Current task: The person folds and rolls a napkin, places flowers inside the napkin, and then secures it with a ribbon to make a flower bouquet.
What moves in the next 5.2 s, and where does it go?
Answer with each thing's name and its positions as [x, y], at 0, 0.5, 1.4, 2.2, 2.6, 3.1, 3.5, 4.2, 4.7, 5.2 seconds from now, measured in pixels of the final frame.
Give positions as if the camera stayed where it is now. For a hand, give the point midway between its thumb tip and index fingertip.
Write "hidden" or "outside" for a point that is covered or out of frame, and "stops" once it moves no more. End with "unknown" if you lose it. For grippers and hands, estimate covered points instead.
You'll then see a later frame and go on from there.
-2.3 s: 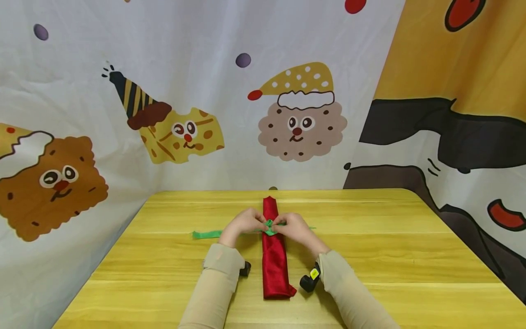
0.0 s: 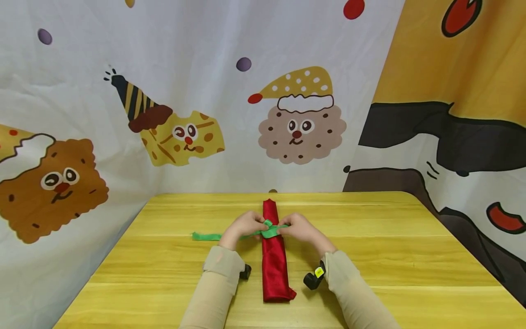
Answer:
right hand: [279, 233] [278, 232] [274, 231] [279, 232] [274, 232] [276, 231] [282, 233] [290, 238] [291, 230] [287, 231]

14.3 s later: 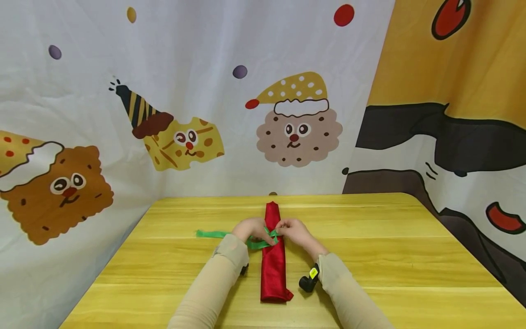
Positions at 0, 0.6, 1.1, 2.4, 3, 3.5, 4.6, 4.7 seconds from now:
right hand: [278, 232] [279, 229] [278, 239] [281, 231] [278, 233] [280, 229] [292, 229] [292, 229]

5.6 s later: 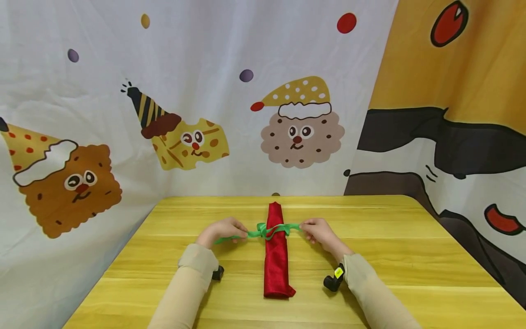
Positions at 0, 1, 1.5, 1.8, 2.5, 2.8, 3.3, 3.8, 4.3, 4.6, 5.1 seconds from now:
left hand: [248, 237] [230, 240] [226, 244] [223, 243] [217, 244] [215, 244] [212, 243] [199, 240] [196, 237] stops
right hand: [302, 228] [317, 236] [326, 243] [331, 244] [337, 239] [338, 237] [339, 236] [340, 233] stops

